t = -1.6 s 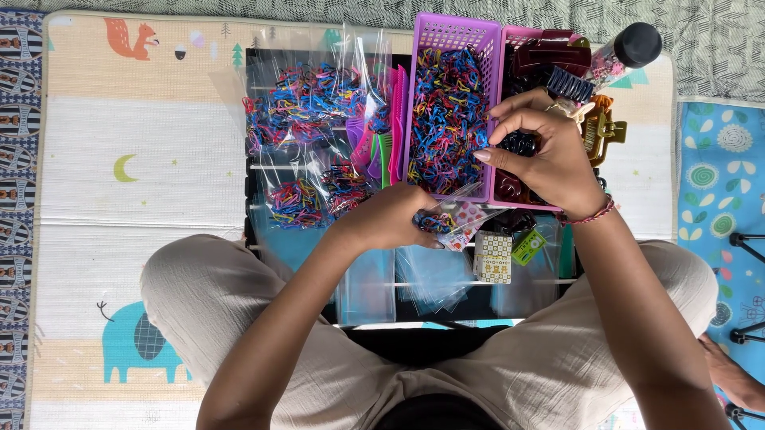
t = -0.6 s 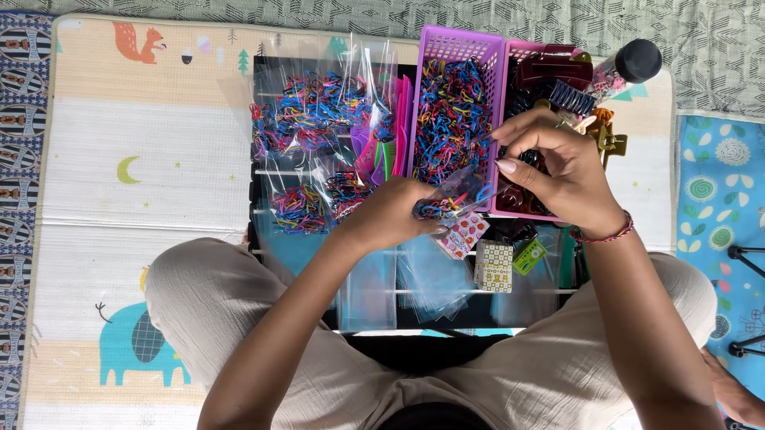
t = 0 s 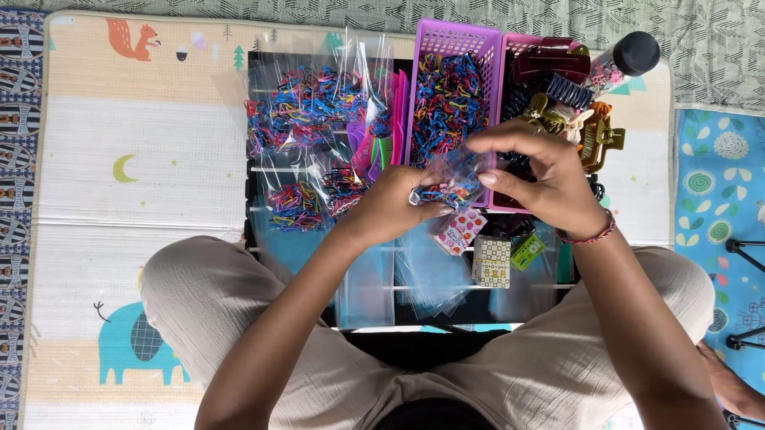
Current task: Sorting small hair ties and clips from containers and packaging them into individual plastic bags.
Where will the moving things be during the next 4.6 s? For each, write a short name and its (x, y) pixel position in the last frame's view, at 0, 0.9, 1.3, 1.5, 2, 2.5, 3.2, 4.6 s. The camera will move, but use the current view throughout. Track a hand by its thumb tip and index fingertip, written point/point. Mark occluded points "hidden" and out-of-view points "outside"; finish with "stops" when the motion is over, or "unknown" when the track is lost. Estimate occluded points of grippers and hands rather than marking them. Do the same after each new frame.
clear plastic bag of colorful hair ties: (452, 185) (442, 178) (411, 166) (301, 149) (295, 192) (297, 203) stops
left hand: (443, 214)/(445, 187) (451, 198)/(444, 180) (406, 169)/(406, 167) (289, 151)/(283, 151) (282, 186)/(264, 173) (300, 186)/(251, 167) (273, 129)/(247, 145) (361, 145)/(341, 146)
right hand: (480, 174)/(474, 153) (457, 175)/(456, 163) (458, 172)/(450, 162) (465, 163)/(456, 152) (458, 171)/(449, 154) (450, 183)/(442, 164) (434, 247)/(434, 216) (410, 268)/(403, 245)

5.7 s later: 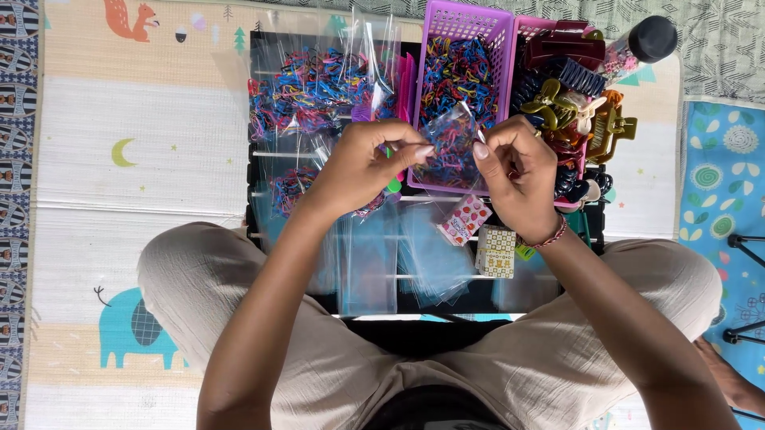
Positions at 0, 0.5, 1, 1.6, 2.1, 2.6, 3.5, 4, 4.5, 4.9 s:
small clear plastic bag: (452, 148) (441, 169) (436, 186) (432, 205) (435, 205) (443, 201) (439, 150) (436, 170) (450, 206) (451, 207)
small bunch of colorful hair ties: hidden hidden hidden hidden hidden hidden hidden (466, 145) (457, 149) (448, 175)
left hand: (429, 153)/(429, 156) (423, 165)/(425, 170) (422, 178)/(416, 176) (426, 190)/(453, 144) (428, 190)/(424, 186) (429, 196)/(423, 195) (417, 145)/(411, 149) (417, 168)/(414, 169) (437, 196)/(435, 195) (437, 193)/(435, 191)
right hand: (477, 142)/(485, 157) (462, 157)/(467, 123) (450, 171)/(453, 150) (451, 178)/(454, 186) (450, 177)/(459, 192) (457, 153)/(466, 180) (457, 146)/(467, 144) (461, 140)/(470, 141) (460, 155)/(466, 154) (450, 175)/(451, 177)

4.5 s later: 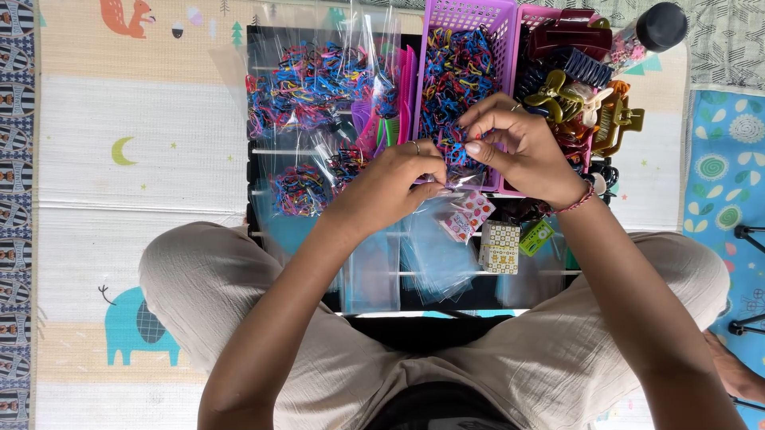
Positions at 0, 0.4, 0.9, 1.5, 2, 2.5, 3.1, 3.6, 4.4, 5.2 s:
small bunch of colorful hair ties: (459, 141) (450, 168) hidden hidden hidden hidden hidden hidden hidden hidden
right hand: (462, 147)/(468, 146) (452, 168)/(453, 170) (462, 145)/(465, 128) (463, 147)/(477, 141) (461, 168)/(464, 167) (469, 157)/(478, 148) (457, 175)/(475, 159) (462, 162)/(469, 158) (466, 161)/(479, 152) (470, 153)/(480, 148)

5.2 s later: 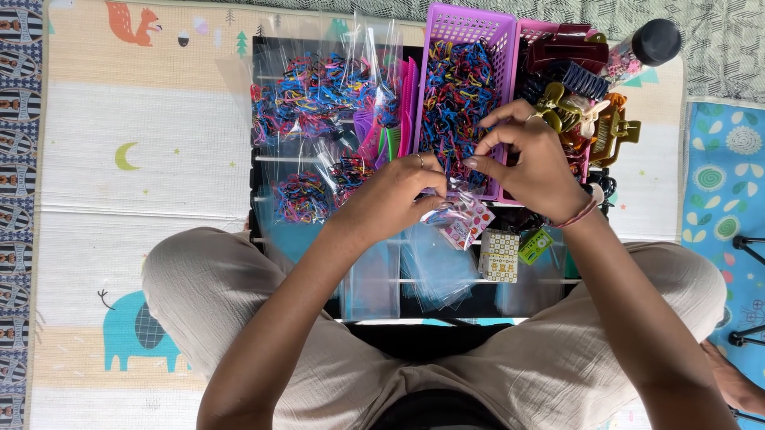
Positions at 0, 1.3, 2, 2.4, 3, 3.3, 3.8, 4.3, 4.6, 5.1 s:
right hand: (470, 162)/(480, 158) (467, 169)/(472, 175) (457, 162)/(465, 155) (467, 157)/(475, 155) (461, 191)/(460, 191) (466, 175)/(471, 177) (459, 169)/(468, 157) (464, 160)/(478, 153) (463, 160)/(481, 153) (455, 188)/(465, 179)

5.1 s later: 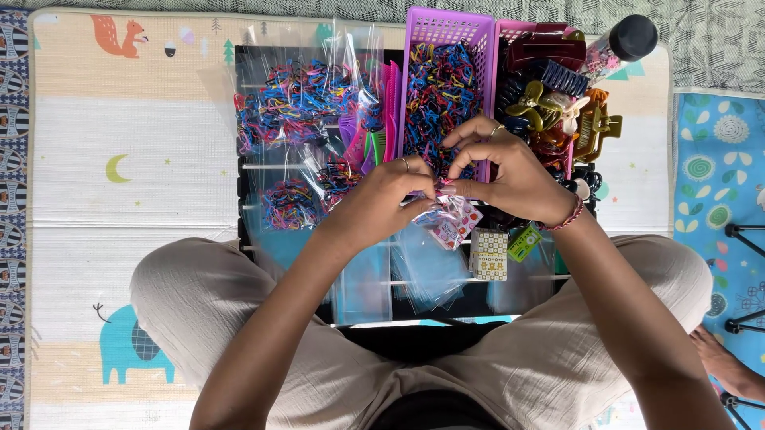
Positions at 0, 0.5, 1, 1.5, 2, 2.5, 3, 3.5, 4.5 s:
right hand: (443, 188)/(452, 179) (451, 170)/(461, 177) (444, 187)/(448, 172) (439, 167)/(452, 150) (438, 166)/(453, 154) (439, 164)/(456, 157) (441, 191)/(450, 183) (451, 167)/(456, 157) (447, 169)/(460, 162)

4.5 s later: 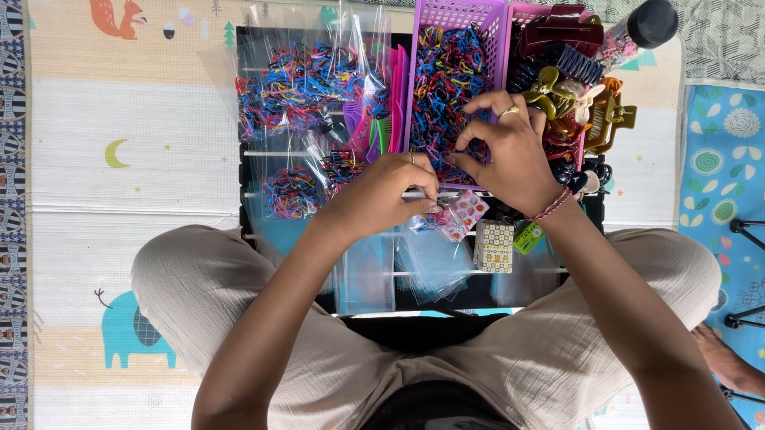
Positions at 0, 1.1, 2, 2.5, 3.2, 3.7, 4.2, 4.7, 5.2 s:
small clear plastic bag: (440, 214) (447, 190) (444, 152) (436, 149) (425, 210) (431, 224) (426, 221) stops
left hand: (430, 208)/(431, 208) (436, 184)/(438, 187) (423, 140)/(416, 148) (418, 138)/(413, 149) (423, 199)/(417, 203) (431, 216)/(427, 221) (428, 208)/(428, 212) (425, 207)/(426, 209) (422, 205)/(424, 204)
right hand: (454, 158)/(468, 151) (464, 158)/(456, 132) (438, 196)/(442, 196) (440, 190)/(443, 170) (463, 144)/(462, 139) (436, 164)/(445, 147) (445, 155)/(457, 147) (450, 152)/(454, 139) (462, 154)/(465, 145)

